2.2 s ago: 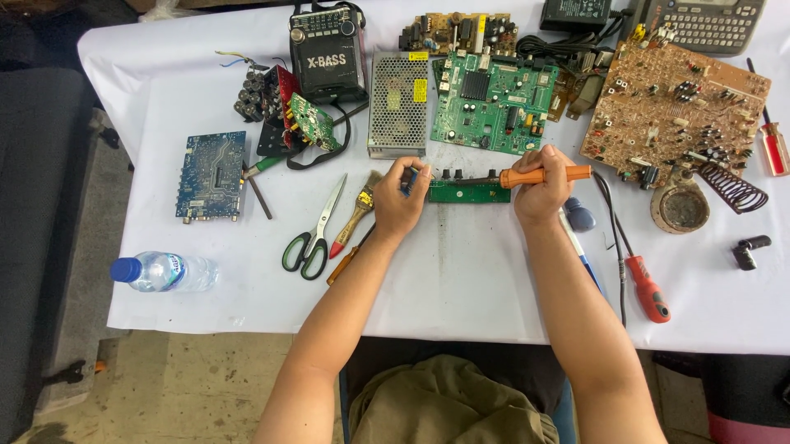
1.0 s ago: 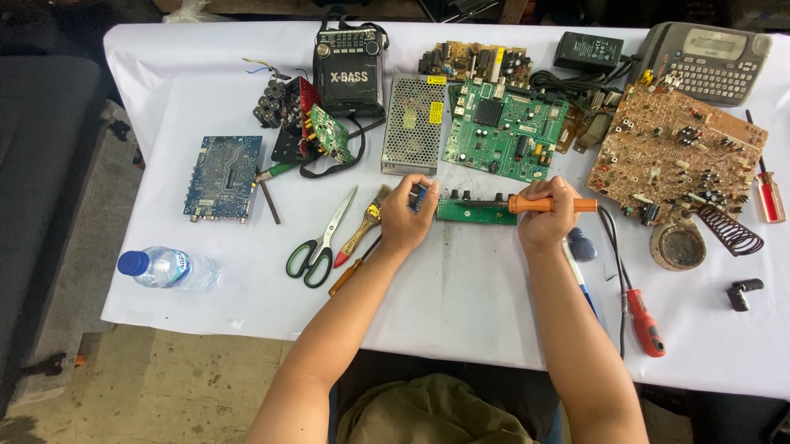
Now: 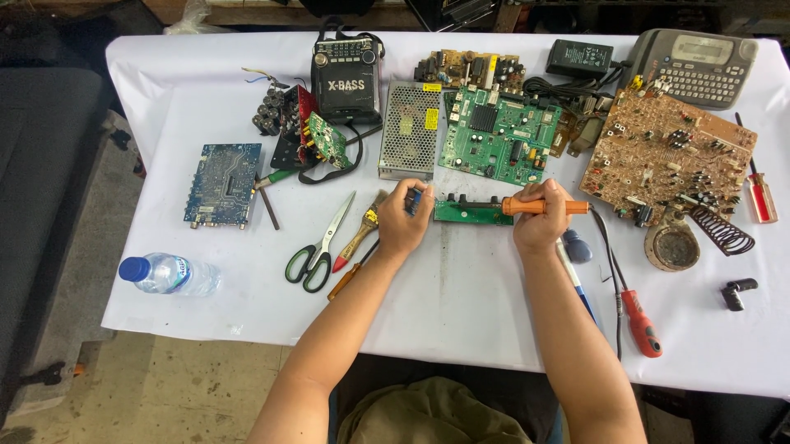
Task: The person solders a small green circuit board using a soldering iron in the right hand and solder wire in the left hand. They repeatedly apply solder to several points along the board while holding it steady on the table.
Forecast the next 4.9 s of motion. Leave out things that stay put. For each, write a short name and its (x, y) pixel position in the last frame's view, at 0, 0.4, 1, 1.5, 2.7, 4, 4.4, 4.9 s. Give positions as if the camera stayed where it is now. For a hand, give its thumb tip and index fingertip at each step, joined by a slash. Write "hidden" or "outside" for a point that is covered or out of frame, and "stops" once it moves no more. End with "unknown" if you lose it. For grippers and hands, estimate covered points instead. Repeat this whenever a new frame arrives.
orange soldering iron: (522, 206) (520, 196) (522, 190) (524, 186) (516, 195) (520, 203) stops
right hand: (551, 183)/(535, 204) (550, 176)/(529, 193) (555, 173)/(527, 184) (557, 170)/(528, 179) (556, 172)/(526, 191) (553, 175)/(532, 198) stops

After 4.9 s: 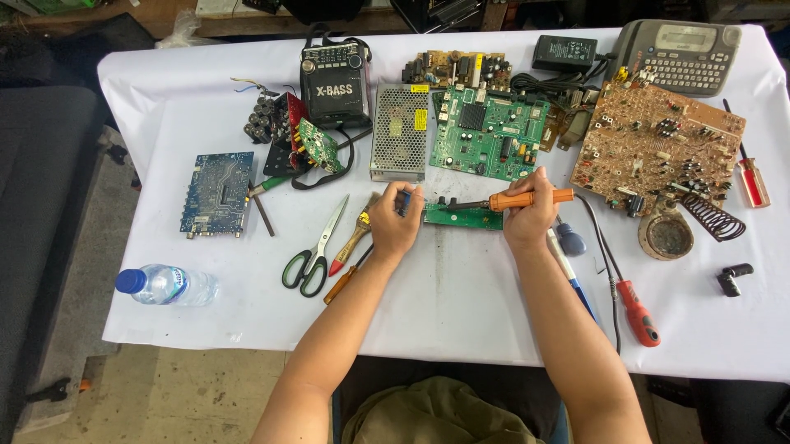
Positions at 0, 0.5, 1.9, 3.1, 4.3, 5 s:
left hand: (423, 192)/(418, 196) (417, 190)/(411, 192) (418, 188)/(412, 191) (416, 189)/(411, 191) (414, 189)/(409, 191) (407, 187)/(406, 190)
right hand: (542, 171)/(521, 195) (541, 173)/(517, 195) (535, 172)/(513, 195) (533, 173)/(509, 196) (529, 174)/(506, 196) (527, 175)/(502, 198)

